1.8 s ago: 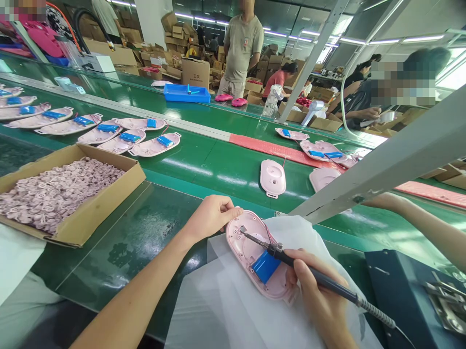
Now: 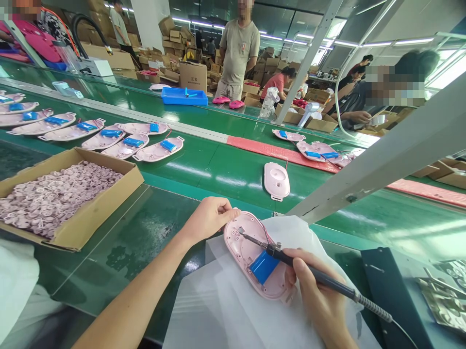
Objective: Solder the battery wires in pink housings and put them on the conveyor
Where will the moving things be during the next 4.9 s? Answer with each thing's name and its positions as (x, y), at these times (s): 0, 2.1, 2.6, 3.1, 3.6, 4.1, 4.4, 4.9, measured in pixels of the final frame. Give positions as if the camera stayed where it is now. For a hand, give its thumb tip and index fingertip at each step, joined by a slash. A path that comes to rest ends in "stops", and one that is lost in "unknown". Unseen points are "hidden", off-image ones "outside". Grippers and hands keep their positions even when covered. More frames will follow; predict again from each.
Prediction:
black soldering iron: (304, 269) hidden hidden (327, 285) (312, 269) (304, 267) stops
pink housing with blue battery: (257, 256) (271, 173) stops
pink housing with blue battery: (159, 149) hidden (184, 146) (263, 266) (257, 255) stops

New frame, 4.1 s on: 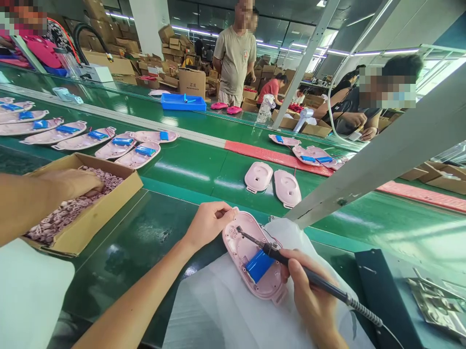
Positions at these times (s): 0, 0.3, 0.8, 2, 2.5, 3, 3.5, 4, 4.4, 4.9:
black soldering iron: (299, 269) (298, 269) (298, 270) (297, 270) (297, 270) (299, 271) (299, 271) (300, 272) (301, 273) (329, 284)
pink housing with blue battery: (253, 256) (253, 256) (253, 256) (252, 256) (252, 256) (253, 256) (252, 257) (253, 257) (253, 257) (241, 244)
left hand: (239, 211)/(235, 222) (238, 211)/(235, 222) (238, 211)/(234, 222) (237, 211)/(234, 222) (238, 211)/(234, 223) (238, 211)/(235, 222) (239, 212)/(235, 222) (239, 211)/(235, 222) (240, 211)/(234, 221) (225, 209)/(212, 218)
right hand: (289, 256)/(276, 254) (288, 258)/(276, 256) (288, 257)/(276, 256) (286, 259)/(275, 257) (286, 260)/(276, 257) (288, 259)/(277, 258) (288, 259)/(276, 258) (288, 260)/(276, 259) (290, 260)/(277, 257) (313, 272)/(298, 256)

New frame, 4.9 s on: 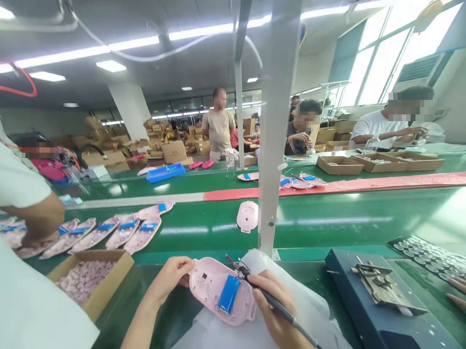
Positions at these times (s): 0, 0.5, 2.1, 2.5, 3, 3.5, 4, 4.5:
black soldering iron: (269, 298) (275, 300) (275, 307) (281, 298) (264, 298) stops
pink housing with blue battery: (222, 291) (214, 215) (229, 221) stops
pink housing with blue battery: (143, 234) (143, 234) (184, 264) (237, 313) stops
left hand: (201, 261)/(195, 273) (207, 227)/(212, 227) (166, 237)/(165, 239) (223, 258)/(221, 269) (222, 260)/(218, 274) stops
right hand: (257, 291)/(247, 282) (262, 292)/(253, 281) (264, 295)/(254, 284) (270, 289)/(261, 283) (255, 290)/(250, 293) (254, 289)/(249, 294) stops

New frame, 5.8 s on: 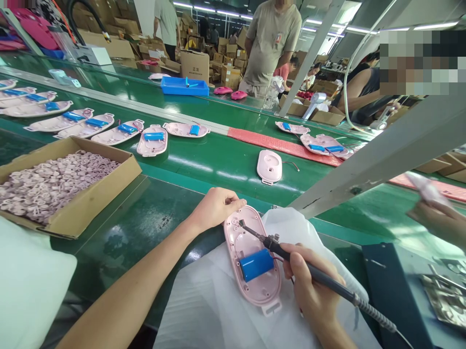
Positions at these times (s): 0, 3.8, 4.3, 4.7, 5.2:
black soldering iron: (304, 266) hidden (315, 258) (301, 259) (300, 259)
pink housing with blue battery: (253, 257) (269, 163) stops
pink housing with blue battery: (153, 141) (255, 258) (253, 253) (248, 251) (249, 251)
left hand: (247, 203)/(236, 215) (259, 197)/(232, 207) (248, 195)/(221, 202) (247, 197)/(224, 206) (249, 196)/(225, 206)

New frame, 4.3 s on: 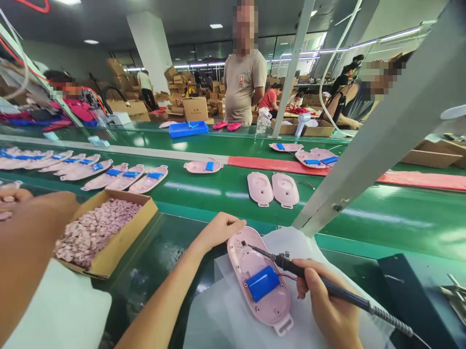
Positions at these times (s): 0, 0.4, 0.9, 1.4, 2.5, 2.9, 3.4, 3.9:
black soldering iron: (313, 277) (301, 279) stops
right hand: (303, 265)/(290, 265) (289, 268)/(279, 267) stops

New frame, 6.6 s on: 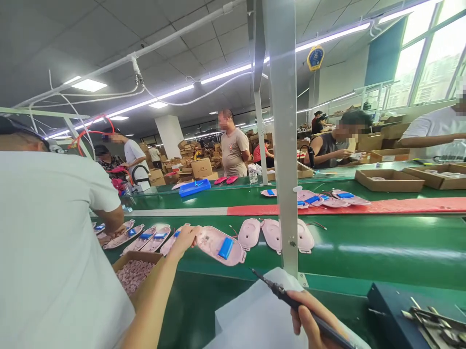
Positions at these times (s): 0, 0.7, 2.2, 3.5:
black soldering iron: (302, 310) (288, 314) (286, 312) (285, 311)
pink housing with blue battery: (219, 245) (257, 311) stops
left hand: (204, 224)/(199, 238) (239, 266)/(231, 286) (240, 268)/(232, 290) (241, 269)/(232, 290)
right hand: (301, 303)/(288, 294) (277, 301)/(270, 306) stops

